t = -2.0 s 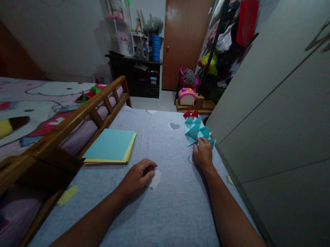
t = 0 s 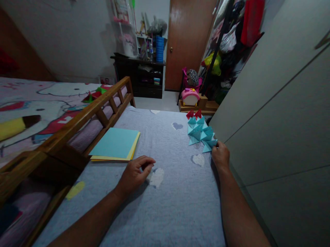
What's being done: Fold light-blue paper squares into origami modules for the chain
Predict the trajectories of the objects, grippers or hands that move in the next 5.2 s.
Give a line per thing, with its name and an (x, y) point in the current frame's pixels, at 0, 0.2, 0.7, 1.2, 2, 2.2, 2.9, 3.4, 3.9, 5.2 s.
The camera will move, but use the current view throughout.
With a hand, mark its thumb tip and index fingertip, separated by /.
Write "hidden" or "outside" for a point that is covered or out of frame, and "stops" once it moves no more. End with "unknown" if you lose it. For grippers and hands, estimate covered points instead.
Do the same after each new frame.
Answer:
light-blue paper square: (115, 143) (115, 143) (115, 143) (115, 143) (117, 143) (120, 143) (118, 143) (119, 144) (118, 146) (160, 164)
left hand: (152, 164)/(154, 165) (152, 165)/(155, 166) (137, 153)/(140, 152) (132, 152)/(126, 142) (111, 144)/(97, 140) (114, 146)/(103, 141) (111, 148)/(108, 144) (115, 148)/(118, 144) (115, 145)/(119, 141) (150, 177)/(153, 178)
right hand: (215, 148)/(212, 146) (215, 148)/(212, 145) (226, 144)/(229, 137) (179, 154)/(176, 153) (178, 155)/(176, 155) (179, 155)/(176, 155) (131, 162)/(131, 147) (127, 162)/(128, 145) (128, 161)/(126, 158) (174, 176)/(170, 177)

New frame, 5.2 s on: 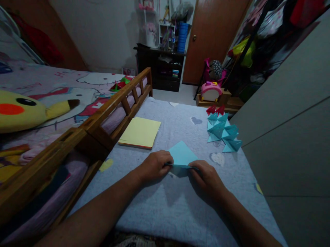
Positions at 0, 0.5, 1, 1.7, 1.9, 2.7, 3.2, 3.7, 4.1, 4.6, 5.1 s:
left hand: (168, 166)/(171, 167) (170, 163)/(175, 155) (171, 159)/(174, 156) (182, 174)/(187, 163) (182, 178)/(186, 161) (183, 179)/(186, 162) (177, 163)/(178, 151) (175, 160)/(173, 152) (175, 160)/(174, 152) (177, 158)/(174, 160) (179, 160)/(175, 161)
right hand: (193, 170)/(188, 170) (193, 163)/(192, 157) (195, 162)/(193, 163) (195, 161)/(192, 162) (195, 161)/(192, 161) (195, 161)/(192, 160) (195, 162)/(192, 162) (195, 162)/(193, 155) (195, 162)/(193, 153) (194, 165)/(193, 152) (188, 157)/(192, 160)

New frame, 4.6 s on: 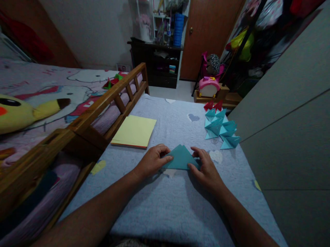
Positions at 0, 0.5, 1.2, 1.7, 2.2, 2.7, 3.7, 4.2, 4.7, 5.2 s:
light-blue paper square: (180, 158) (180, 160) (181, 162) (181, 163) (181, 163) (180, 164) (179, 166) stops
left hand: (173, 157)/(170, 160) (174, 160)/(170, 161) (174, 160)/(171, 166) (174, 161)/(169, 169) (174, 162)/(169, 170) (174, 161)/(169, 170) (173, 162)/(168, 166) stops
right hand: (191, 163)/(190, 150) (184, 156)/(188, 159) (186, 156)/(190, 162) (187, 155)/(192, 163) (187, 155)/(191, 163) (187, 155)/(192, 164) (185, 156)/(188, 162) stops

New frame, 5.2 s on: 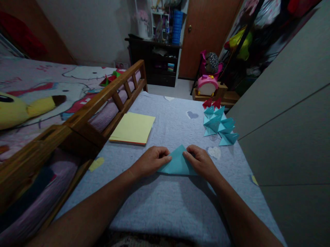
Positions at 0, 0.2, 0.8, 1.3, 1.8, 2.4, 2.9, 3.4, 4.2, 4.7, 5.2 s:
light-blue paper square: (178, 163) (178, 163) (176, 162) (176, 162) (175, 158) (175, 160) (175, 160) (177, 158) (176, 156) (176, 156) (174, 159)
left hand: (172, 159)/(168, 163) (172, 158)/(168, 163) (169, 159)/(167, 162) (169, 158)/(167, 160) (168, 155)/(167, 155) (167, 156)/(167, 152) (167, 157)/(169, 154) (174, 167)/(176, 164) (178, 180)/(177, 166) (170, 197)/(175, 168) (154, 187)/(160, 170)
right hand: (184, 153)/(187, 159) (184, 152)/(188, 159) (181, 153)/(183, 156) (181, 153)/(184, 156) (180, 149)/(182, 154) (179, 152)/(181, 154) (179, 153)/(181, 153) (179, 152)/(182, 153) (187, 171)/(175, 164) (183, 175)/(175, 171) (176, 179)/(168, 168)

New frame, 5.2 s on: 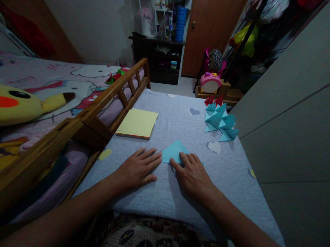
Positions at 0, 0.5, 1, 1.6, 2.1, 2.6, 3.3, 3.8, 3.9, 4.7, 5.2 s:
left hand: (156, 177)/(162, 162) (147, 164)/(152, 157) (153, 171)/(158, 164) (152, 159)/(152, 155) (158, 171)/(162, 166) (156, 170)/(163, 164) (156, 169)/(163, 164) (161, 170)/(167, 162) (166, 171)/(173, 163) (153, 171)/(155, 165) (151, 170)/(153, 164)
right hand: (177, 170)/(170, 160) (169, 173)/(165, 160) (166, 179)/(165, 160) (165, 180)/(165, 160) (165, 181)/(166, 161) (177, 181)/(177, 163) (201, 183)/(199, 166) (191, 177)/(185, 163) (181, 176)/(175, 163) (168, 183)/(169, 163) (195, 184)/(194, 169)

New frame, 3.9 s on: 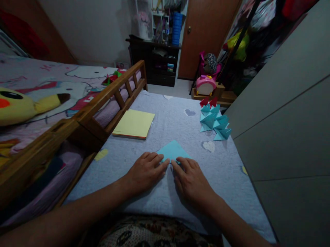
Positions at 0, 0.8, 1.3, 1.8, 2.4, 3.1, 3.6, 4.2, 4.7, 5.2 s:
left hand: (163, 170)/(169, 162) (150, 170)/(151, 164) (147, 170)/(149, 164) (154, 164)/(154, 159) (167, 161)/(170, 140) (165, 149)/(170, 152) (163, 152)/(167, 151) (169, 156)/(169, 158) (163, 154)/(163, 158) (160, 154)/(165, 155)
right hand: (177, 175)/(171, 162) (164, 181)/(165, 162) (190, 182)/(190, 168) (195, 170)/(195, 165) (181, 153)/(180, 152) (188, 143)/(192, 134) (189, 144)/(193, 130) (192, 145)/(185, 144) (193, 158)/(179, 144) (188, 161)/(180, 157)

